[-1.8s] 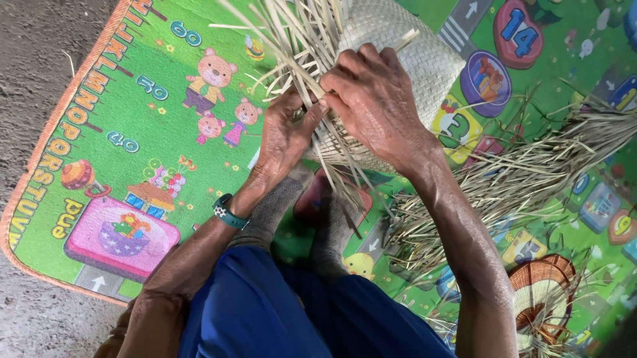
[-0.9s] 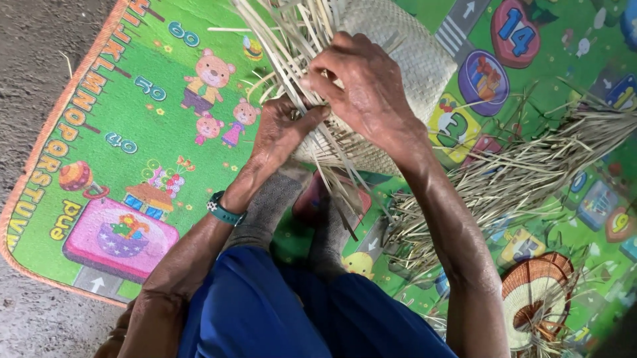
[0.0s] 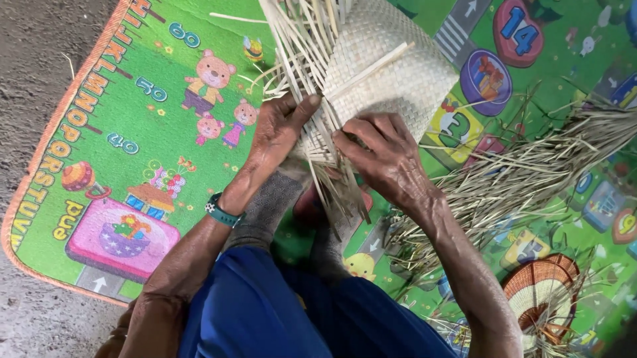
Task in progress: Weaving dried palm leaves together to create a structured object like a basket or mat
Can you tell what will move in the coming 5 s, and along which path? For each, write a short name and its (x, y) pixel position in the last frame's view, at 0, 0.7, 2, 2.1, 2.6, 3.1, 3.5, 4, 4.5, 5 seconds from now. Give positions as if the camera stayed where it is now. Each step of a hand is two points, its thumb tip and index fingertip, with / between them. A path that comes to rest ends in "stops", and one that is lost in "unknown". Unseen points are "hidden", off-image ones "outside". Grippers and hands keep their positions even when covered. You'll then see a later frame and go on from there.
partly woven palm-leaf basket: (374, 80) (367, 82) (370, 81) (371, 81) (376, 91) (370, 92) (368, 88) (369, 87) (373, 83) (375, 84)
left hand: (317, 99)/(313, 128) (320, 107)/(309, 123) (326, 117)/(296, 83) (323, 102)/(306, 112) (310, 118)/(293, 133) (326, 120)/(313, 117) (316, 117)/(299, 128) (296, 130)/(296, 130) (301, 145)/(305, 126) (301, 125)/(303, 120)
right hand: (346, 138)/(334, 135) (340, 141)/(332, 124) (325, 124)/(326, 117) (314, 119)/(322, 121) (251, 189)/(272, 187) (254, 195)/(262, 199) (322, 105)/(316, 100) (321, 124)/(308, 110) (328, 120)/(313, 104) (324, 132)/(311, 136)

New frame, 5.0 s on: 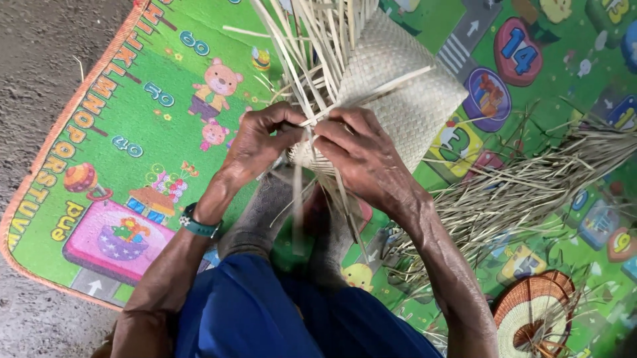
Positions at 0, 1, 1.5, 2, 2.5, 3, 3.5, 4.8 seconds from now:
partly woven palm-leaf basket: (380, 95) (535, 37) (399, 73) (401, 66) (382, 74) (377, 71) (387, 62) (389, 66)
left hand: (305, 133)/(307, 128) (481, 70)/(455, 77) (301, 103)/(306, 112) (319, 104)/(324, 104) (306, 110)/(320, 96) (324, 108)/(326, 94) (326, 104)/(328, 92) (324, 108)/(333, 101)
right hand: (329, 141)/(316, 145) (456, 105)/(458, 104) (330, 153)/(320, 148) (439, 68)/(414, 64) (348, 65)/(305, 70) (343, 74)/(323, 73) (346, 79)/(352, 82) (340, 91)/(334, 86)

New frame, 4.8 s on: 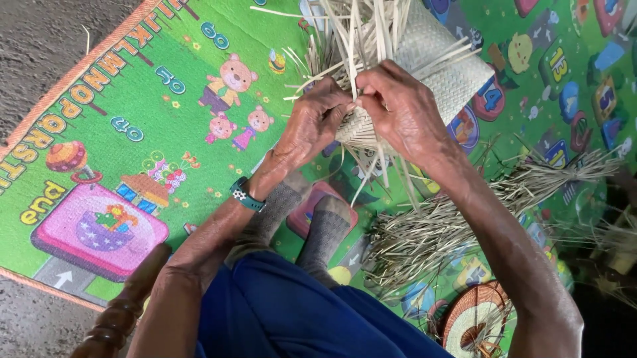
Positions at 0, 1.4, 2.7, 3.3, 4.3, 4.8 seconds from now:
right hand: (365, 98)/(362, 92) (374, 126)/(365, 122) (356, 98)/(361, 102) (361, 104)/(358, 104) (370, 94)/(369, 92) (363, 93)/(368, 98)

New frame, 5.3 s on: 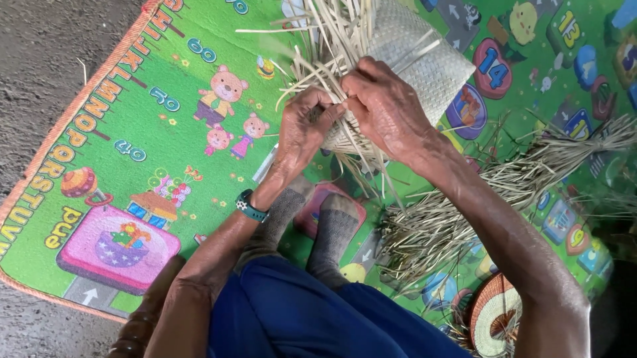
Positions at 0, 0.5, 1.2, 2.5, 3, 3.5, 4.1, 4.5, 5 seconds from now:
left hand: (344, 109)/(334, 110) (334, 103)/(337, 110) (344, 102)/(337, 122) (344, 114)/(345, 115) (341, 111)/(341, 113) (339, 117)/(339, 115) (348, 116)/(340, 101) (346, 113)/(328, 124) (341, 105)/(335, 116)
right hand: (354, 99)/(355, 101) (358, 92)/(347, 96) (366, 117)/(362, 107) (367, 90)/(372, 84) (360, 115)/(353, 102) (354, 107)/(349, 106) (365, 61)/(365, 67) (344, 106)/(351, 82) (349, 128)/(348, 126)

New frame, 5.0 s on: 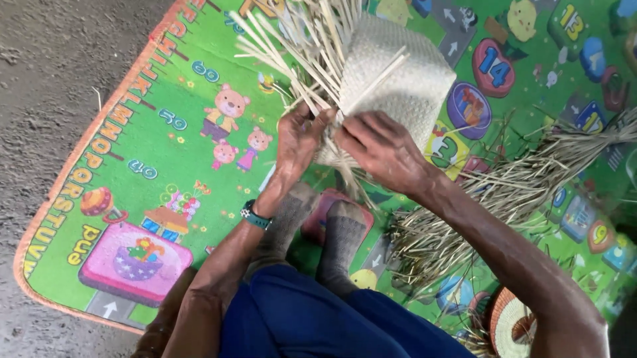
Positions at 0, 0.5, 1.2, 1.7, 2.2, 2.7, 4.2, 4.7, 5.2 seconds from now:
left hand: (333, 113)/(328, 124) (339, 121)/(334, 133) (340, 136)/(337, 129) (339, 132)/(333, 117) (339, 130)/(337, 130) (337, 132)/(320, 131) (346, 141)/(336, 135) (354, 130)/(341, 141) (338, 134)/(333, 110)
right hand: (340, 136)/(340, 134) (352, 165)/(354, 167) (343, 129)/(333, 121) (341, 125)/(332, 117) (342, 129)/(331, 116) (338, 126)/(328, 122) (316, 193)/(325, 194) (312, 195)/(311, 199) (353, 125)/(347, 108)

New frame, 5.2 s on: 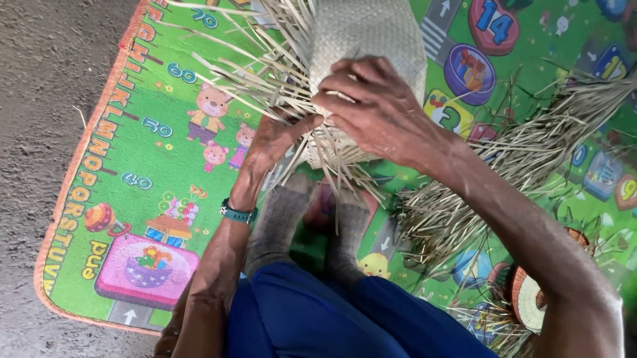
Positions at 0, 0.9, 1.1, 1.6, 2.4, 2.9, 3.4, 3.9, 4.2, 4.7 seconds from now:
partly woven palm-leaf basket: (362, 78) (364, 72) (365, 69) (367, 69) (367, 78) (365, 76) (361, 73) (369, 71) (369, 66) (365, 77)
left hand: (320, 125)/(313, 100) (310, 137)/(314, 134) (319, 147)/(316, 126) (313, 132)/(313, 124) (309, 134)/(312, 132) (315, 135)/(313, 136) (317, 134)/(313, 134) (315, 131)/(315, 127) (312, 129)/(311, 128) (317, 138)/(311, 138)
right hand: (331, 116)/(320, 99) (337, 109)/(328, 102) (343, 102)/(331, 97) (334, 94)/(327, 89) (328, 123)/(328, 129) (323, 135)/(324, 138) (326, 137)/(321, 139) (314, 131)/(309, 129) (316, 137)/(311, 131) (308, 134)/(308, 130)

